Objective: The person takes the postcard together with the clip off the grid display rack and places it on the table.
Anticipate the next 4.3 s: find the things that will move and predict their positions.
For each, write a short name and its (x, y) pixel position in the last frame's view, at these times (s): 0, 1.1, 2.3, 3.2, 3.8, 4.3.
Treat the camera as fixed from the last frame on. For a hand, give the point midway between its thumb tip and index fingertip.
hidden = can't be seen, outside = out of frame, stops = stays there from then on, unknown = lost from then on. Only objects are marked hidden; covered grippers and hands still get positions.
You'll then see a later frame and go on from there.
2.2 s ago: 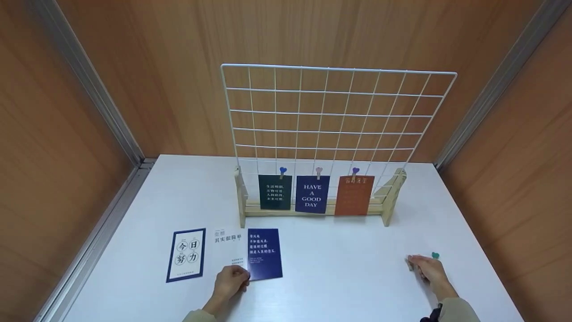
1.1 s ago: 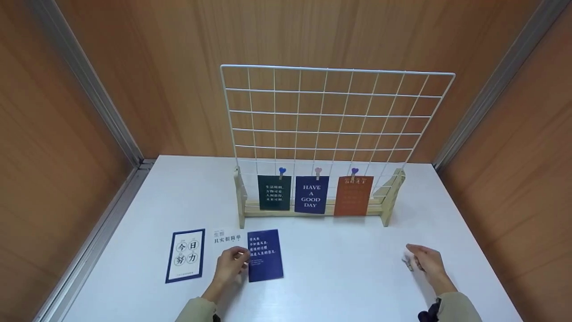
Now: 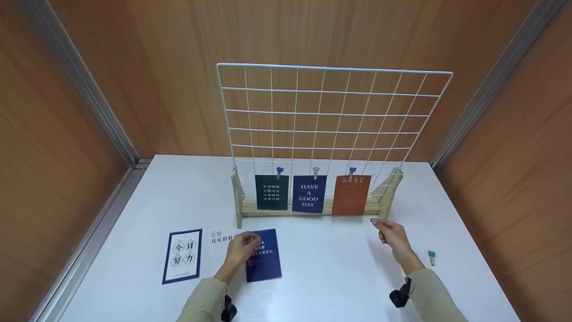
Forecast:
left hand: (254, 239) (253, 229) (254, 209) (254, 196) stops
right hand: (367, 222) (336, 211) (302, 194) (285, 176) (279, 170) (276, 169)

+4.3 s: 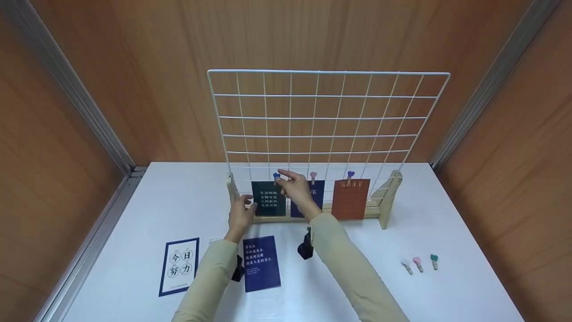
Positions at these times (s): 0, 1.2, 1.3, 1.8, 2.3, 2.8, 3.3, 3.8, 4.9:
dark green postcard: (269, 199) (269, 200) (269, 200) (269, 201) (269, 203) (267, 206) (268, 208) (268, 209) (277, 214)
blue heart clip: (276, 178) (276, 178) (277, 178) (277, 179) (277, 179) (279, 177) (282, 182) (285, 186) (304, 195)
left hand: (249, 200) (250, 202) (250, 202) (249, 203) (250, 204) (248, 207) (248, 209) (249, 210) (257, 215)
right hand: (273, 175) (272, 175) (272, 175) (273, 175) (272, 174) (275, 173) (278, 178) (281, 182) (300, 191)

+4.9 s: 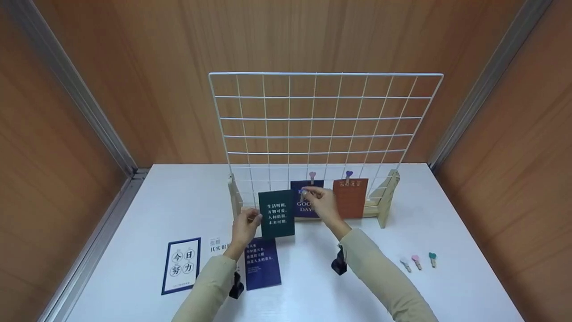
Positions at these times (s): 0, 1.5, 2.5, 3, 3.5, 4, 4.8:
dark green postcard: (277, 214) (293, 228) (297, 241) (298, 246) (299, 253) (299, 255) (298, 258)
blue heart clip: (303, 195) (328, 213) (342, 222) (351, 226) (367, 232) (382, 239) (396, 257)
left hand: (258, 215) (272, 228) (278, 241) (278, 246) (279, 252) (279, 255) (278, 257)
right hand: (300, 191) (324, 210) (338, 219) (348, 223) (363, 228) (378, 235) (392, 252)

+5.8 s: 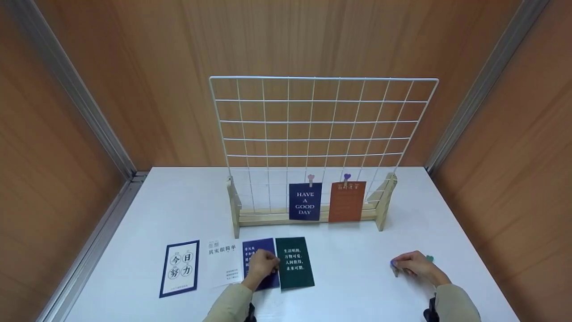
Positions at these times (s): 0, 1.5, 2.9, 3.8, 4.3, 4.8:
left hand: (274, 262) (274, 249) (276, 228) (283, 211) (284, 203) (285, 198)
right hand: (389, 262) (369, 233) (339, 207) (322, 195) (315, 191) (312, 184)

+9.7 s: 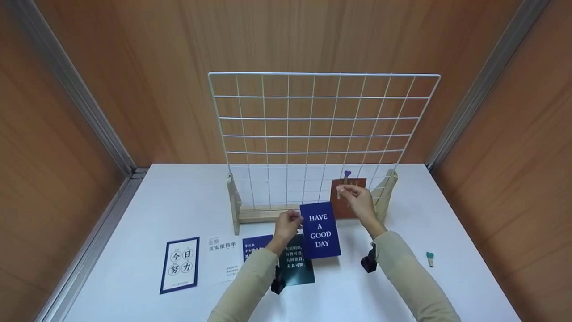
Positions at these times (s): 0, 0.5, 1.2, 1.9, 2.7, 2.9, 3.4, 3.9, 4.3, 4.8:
navy HAVE A GOOD DAY postcard: (320, 230) (324, 237) (328, 249) (330, 258) stops
pale pink heart clip: (339, 192) (352, 200) (370, 214) (386, 232) (389, 244) (388, 244) (387, 245) (387, 244) (387, 244) hidden
left hand: (298, 218) (301, 224) (306, 236) (308, 245) (308, 247) (307, 248) (306, 247) (307, 230) (316, 213) (322, 197)
right hand: (335, 188) (348, 196) (364, 211) (381, 228) (385, 239) (385, 239) (388, 241) (386, 221) (373, 195) (359, 177)

